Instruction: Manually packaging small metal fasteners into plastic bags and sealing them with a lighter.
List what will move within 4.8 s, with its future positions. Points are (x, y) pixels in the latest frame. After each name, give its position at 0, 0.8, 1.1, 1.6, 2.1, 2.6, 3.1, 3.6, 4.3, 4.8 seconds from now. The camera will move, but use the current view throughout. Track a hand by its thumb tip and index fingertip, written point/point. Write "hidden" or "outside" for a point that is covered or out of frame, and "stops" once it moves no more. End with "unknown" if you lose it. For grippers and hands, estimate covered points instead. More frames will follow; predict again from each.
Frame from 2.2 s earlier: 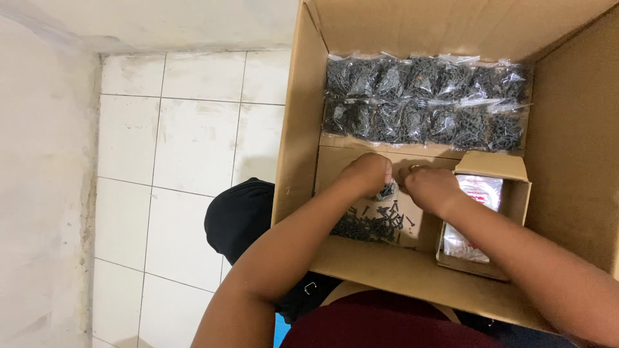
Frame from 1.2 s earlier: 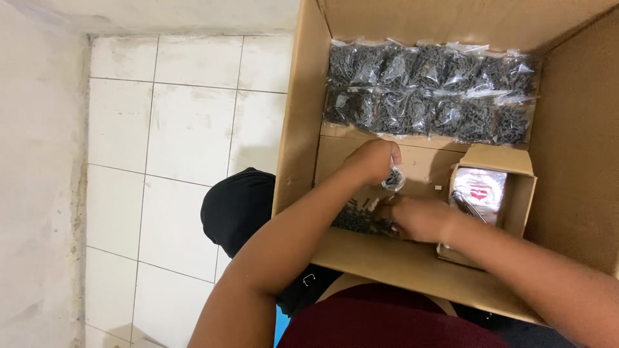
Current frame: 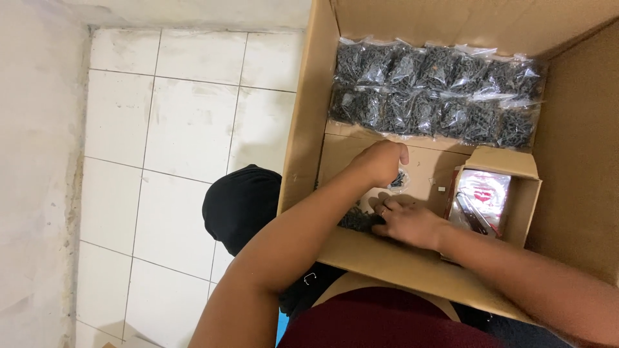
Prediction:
handful of black metal fasteners: (375, 221) (397, 227) (412, 213) (421, 175) (414, 172) (419, 182) (419, 171) (412, 173) (415, 175) (410, 178)
right hand: (391, 226)/(376, 229) (389, 222)/(373, 213) (411, 215)/(396, 208) (420, 184)/(413, 188) (406, 177)/(406, 184) (420, 182)/(407, 183) (407, 188)/(408, 179) (412, 179)/(405, 180) stops

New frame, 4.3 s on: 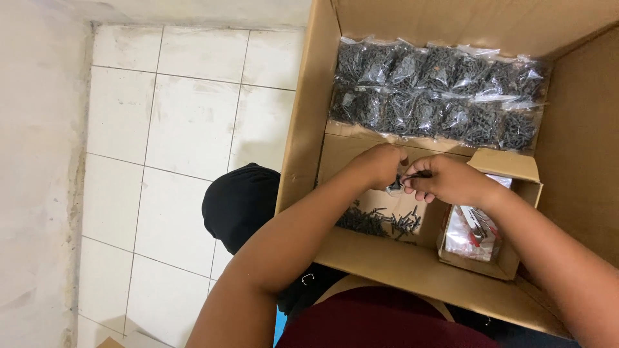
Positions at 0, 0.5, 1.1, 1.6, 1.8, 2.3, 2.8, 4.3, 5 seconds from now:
right hand: (413, 185)/(407, 185) (416, 182)/(410, 182) (408, 174)/(404, 174) (413, 177)/(402, 180) (411, 179)/(403, 181) (401, 192)/(407, 186) (399, 184)/(400, 180) (410, 182)/(407, 182) (416, 180)/(405, 180)

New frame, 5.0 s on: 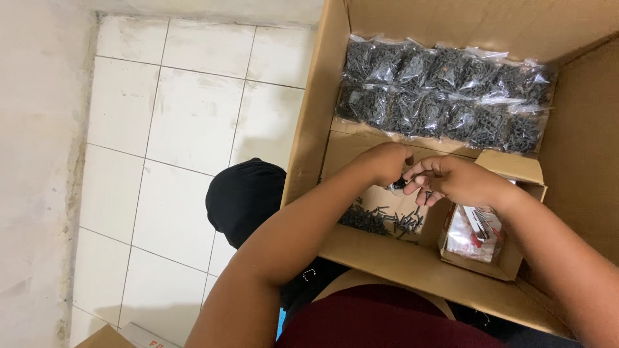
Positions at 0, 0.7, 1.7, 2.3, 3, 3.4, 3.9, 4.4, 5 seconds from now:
handful of black metal fasteners: (418, 184) (413, 180) (417, 184) (411, 182) (409, 180) (409, 176) (410, 171) hidden hidden
left hand: (398, 168)/(405, 166) (397, 168)/(404, 170) (399, 170)/(405, 170) (405, 172)/(407, 174) (406, 175)/(406, 173) (402, 170)/(404, 173) (407, 176)/(405, 173) (395, 174)/(405, 168) (408, 175)/(402, 180)
right hand: (421, 180)/(411, 180) (421, 184)/(406, 171) (422, 186)/(409, 173) (411, 185)/(406, 175) (403, 186)/(403, 182) (414, 179)/(409, 171) (411, 176)/(406, 167) (419, 185)/(419, 171) (416, 188)/(422, 169)

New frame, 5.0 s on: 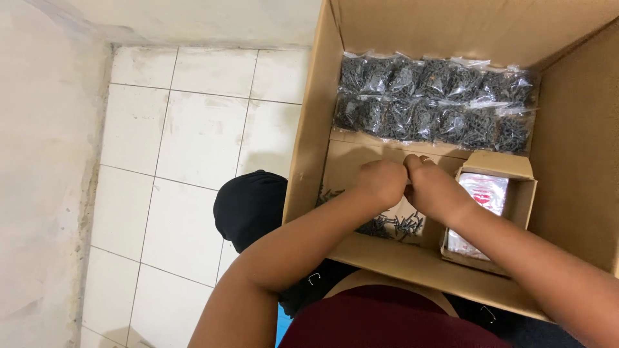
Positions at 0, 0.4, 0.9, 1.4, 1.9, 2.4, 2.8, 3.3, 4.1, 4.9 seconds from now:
small clear plastic bag of black fasteners: (397, 197) (399, 206) (401, 191) (396, 186) (397, 182) (395, 177) stops
left hand: (398, 178)/(393, 184) (396, 194)/(391, 196) (397, 187)/(398, 179) (394, 181)/(391, 170) (397, 172)/(395, 159) (393, 167)/(399, 161) (388, 161)/(392, 160) (387, 160)/(390, 157) (390, 171)/(386, 167) (385, 162)/(392, 162)
right hand: (407, 190)/(411, 173) (404, 204)/(406, 202) (419, 202)/(408, 197) (416, 194)/(420, 187) (416, 179)/(417, 177) (414, 172)/(409, 168) (418, 168)/(415, 161) (418, 167)/(414, 160) (413, 171)/(411, 168) (413, 174)/(408, 170)

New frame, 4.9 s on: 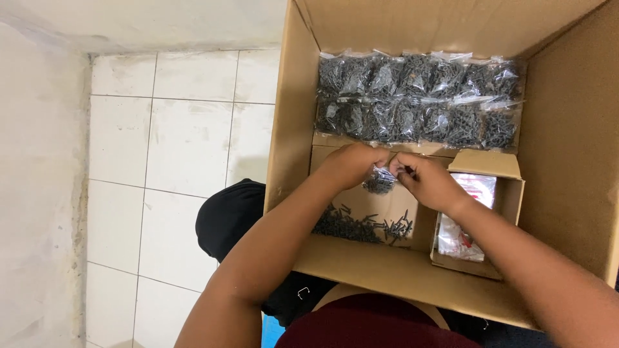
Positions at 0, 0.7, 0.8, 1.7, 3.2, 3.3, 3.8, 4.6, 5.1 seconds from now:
small clear plastic bag of black fasteners: (380, 180) (381, 183) (381, 183) (380, 186) (382, 190) (382, 190) (383, 192) (396, 195) (397, 194)
metal stapler with red tips: (464, 235) (464, 235) (464, 235) (464, 235) (464, 235) (464, 235) (464, 235) (464, 235) (466, 214)
left hand: (370, 167)/(377, 167) (375, 177)/(375, 174) (373, 176)/(380, 166) (371, 176)/(372, 176) (371, 180)/(372, 174) (369, 178)/(368, 174) (378, 186)/(377, 180) (381, 183)/(385, 186) (389, 183)/(391, 183)
right hand: (399, 179)/(393, 175) (396, 184)/(396, 172) (395, 183)/(395, 170) (402, 180)/(401, 178) (396, 189)/(401, 184) (397, 186)/(400, 184) (401, 186)/(402, 187) (464, 214)/(467, 209) (459, 212)/(462, 211)

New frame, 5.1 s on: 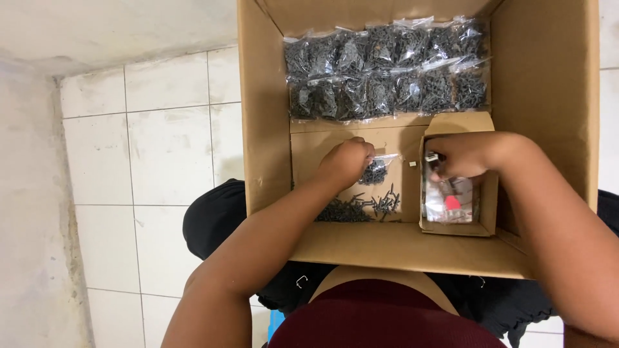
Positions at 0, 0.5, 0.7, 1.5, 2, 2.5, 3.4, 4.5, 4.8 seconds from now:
small clear plastic bag of black fasteners: (374, 170) (371, 175) (369, 174) (366, 173) (364, 175) (368, 176) (371, 178) (373, 175) (387, 154)
metal stapler with red tips: (441, 179) (386, 141) (387, 139) (375, 147) (375, 147) (374, 148) (377, 149) (445, 190) (443, 188)
left hand: (366, 160)/(368, 160) (363, 164)/(360, 163) (360, 165)/(361, 164) (360, 162)/(356, 162) (362, 162)/(356, 166) (365, 163)/(359, 167) (366, 167)/(363, 168) (367, 156)/(370, 160) (373, 137)/(374, 134)
right hand: (435, 178)/(438, 176) (392, 127)/(382, 121) (387, 141)/(386, 117) (373, 158)/(374, 137) (369, 160)/(373, 142) (366, 154)/(375, 147) (368, 156)/(377, 148) (430, 187)/(449, 181) (385, 163)/(393, 147)

